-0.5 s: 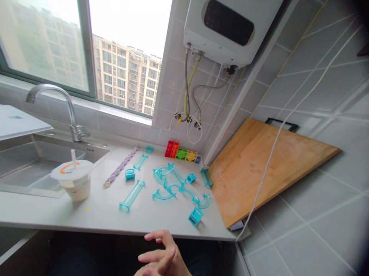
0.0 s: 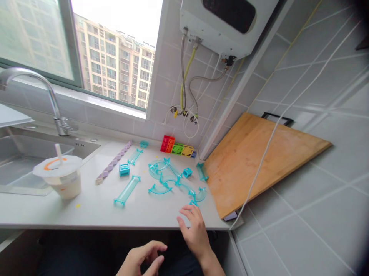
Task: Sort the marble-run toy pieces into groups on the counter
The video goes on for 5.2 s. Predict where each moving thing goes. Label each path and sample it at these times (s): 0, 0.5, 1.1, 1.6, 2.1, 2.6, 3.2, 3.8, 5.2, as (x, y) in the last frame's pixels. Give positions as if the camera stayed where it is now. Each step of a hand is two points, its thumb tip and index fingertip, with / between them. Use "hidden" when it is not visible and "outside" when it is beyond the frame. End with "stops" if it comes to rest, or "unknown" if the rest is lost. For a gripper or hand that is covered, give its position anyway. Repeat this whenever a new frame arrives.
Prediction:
teal cube block: (193, 205) (187, 207) (173, 181) (163, 174) (165, 179) (164, 181) (162, 182) (161, 183) (167, 184)
teal cube block: (187, 172) (187, 172) (187, 172) (189, 172) (176, 171) (174, 175) stops
right hand: (180, 219)/(178, 213) (187, 210)/(189, 199) (179, 186)/(181, 174) (188, 172)/(190, 167) (176, 177)/(180, 168) (173, 182)/(177, 170) (173, 181)/(174, 171) (172, 182)/(173, 173) (175, 180)/(176, 172)

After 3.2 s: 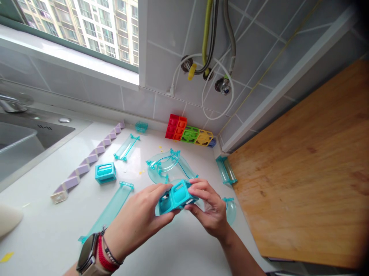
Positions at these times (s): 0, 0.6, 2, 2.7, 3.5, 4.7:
teal cube block: (167, 202) (164, 204) (173, 225) hidden hidden (85, 166)
teal cube block: (183, 194) (180, 196) (183, 194) (158, 233) (107, 213) (137, 177)
teal cube block: (105, 172) (105, 172) (105, 172) (105, 172) (127, 175) (159, 195)
left hand: (174, 209)/(176, 191) (176, 211)/(175, 199) (184, 212)/(189, 204) outside/(175, 227) (122, 249)/(125, 197) (123, 166)/(144, 169)
right hand: (188, 208)/(190, 193) (186, 209)/(187, 197) (192, 209)/(192, 188) (157, 179)/(155, 175) (138, 190)/(145, 170) (163, 213)/(166, 187)

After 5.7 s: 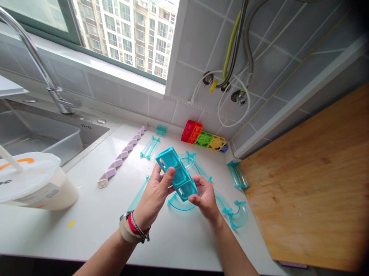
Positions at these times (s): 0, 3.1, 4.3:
teal cube block: (167, 160) hidden (182, 123)
teal cube block: (177, 175) hidden (180, 130)
teal cube block: (186, 189) hidden (178, 137)
right hand: (190, 199)/(187, 182) (173, 192)/(169, 188) (184, 228)/(176, 230)

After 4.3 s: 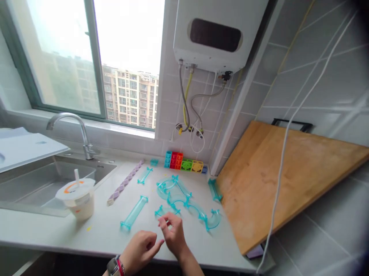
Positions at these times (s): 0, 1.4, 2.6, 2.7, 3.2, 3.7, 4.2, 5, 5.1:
clear teal straight track: (134, 213) (134, 213) (132, 217) (131, 217) (142, 221) (174, 201) (176, 199) (175, 192) (175, 193)
clear teal straight track: (145, 176) (145, 176) (145, 176) (145, 176) (145, 176) (145, 176) (146, 170) (166, 190) (166, 190)
left hand: (163, 242)/(149, 252) (142, 216)/(138, 205) (129, 224)/(129, 215) (127, 223)/(126, 217) (138, 223)/(133, 222) (152, 179)/(148, 175) (147, 174)/(146, 170) (164, 192)/(166, 184) (164, 191)/(166, 183)
right hand: (161, 220)/(158, 225) (178, 227)/(175, 232) (176, 228)/(176, 232) (174, 230)/(174, 234) (146, 218)/(147, 211) (176, 196)/(170, 193) (179, 192)/(172, 190) (175, 196)/(175, 189) (174, 196)/(175, 189)

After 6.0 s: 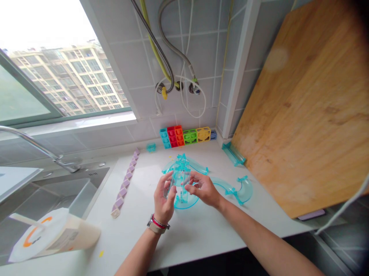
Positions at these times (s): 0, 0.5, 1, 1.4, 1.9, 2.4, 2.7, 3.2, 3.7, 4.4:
clear teal straight track: (186, 181) (186, 180) (182, 170) (139, 164) (150, 171) (149, 171) (144, 172) (146, 172) (150, 165) (214, 147)
clear teal straight track: (176, 179) (179, 179) (175, 168) (135, 163) (146, 169) (148, 170) (146, 171) (148, 170) (153, 163) (215, 147)
left hand: (174, 187)/(172, 174) (176, 184)/(176, 172) (173, 179)/(168, 170) (136, 171)/(132, 169) (148, 175)/(145, 175) (151, 177)/(151, 173) (149, 176)/(149, 172) (149, 179)/(142, 169) (154, 178)/(149, 169) (166, 183)/(166, 171)
right hand: (185, 187)/(183, 175) (186, 186)/(183, 174) (192, 174)/(190, 163) (191, 175)/(187, 171) (188, 178)/(184, 177) (189, 179)/(186, 180) (195, 173)/(192, 175) (222, 159)/(221, 156) (157, 168)/(163, 163) (209, 150)/(213, 139)

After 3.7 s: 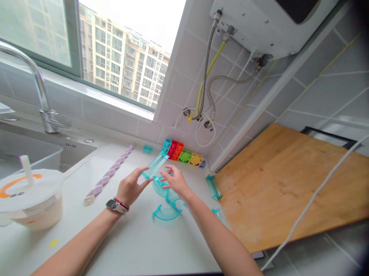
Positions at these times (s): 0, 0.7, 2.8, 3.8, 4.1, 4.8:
clear teal straight track: (157, 166) (205, 175) (207, 186) stops
clear teal straight track: (155, 165) (204, 175) (206, 186) stops
clear teal curved track: (198, 209) (198, 209) (198, 209) (199, 199) (203, 188) (206, 198)
left hand: (151, 179)/(149, 169) (160, 188)/(166, 178) (158, 187)/(162, 186) (157, 187)/(161, 187) (157, 185)/(160, 185) (203, 218)/(203, 204)
right hand: (161, 171)/(164, 169) (200, 175)/(205, 168) (205, 184)/(207, 181) (198, 205)/(196, 194) (203, 190)/(203, 182) (212, 186)/(210, 182)

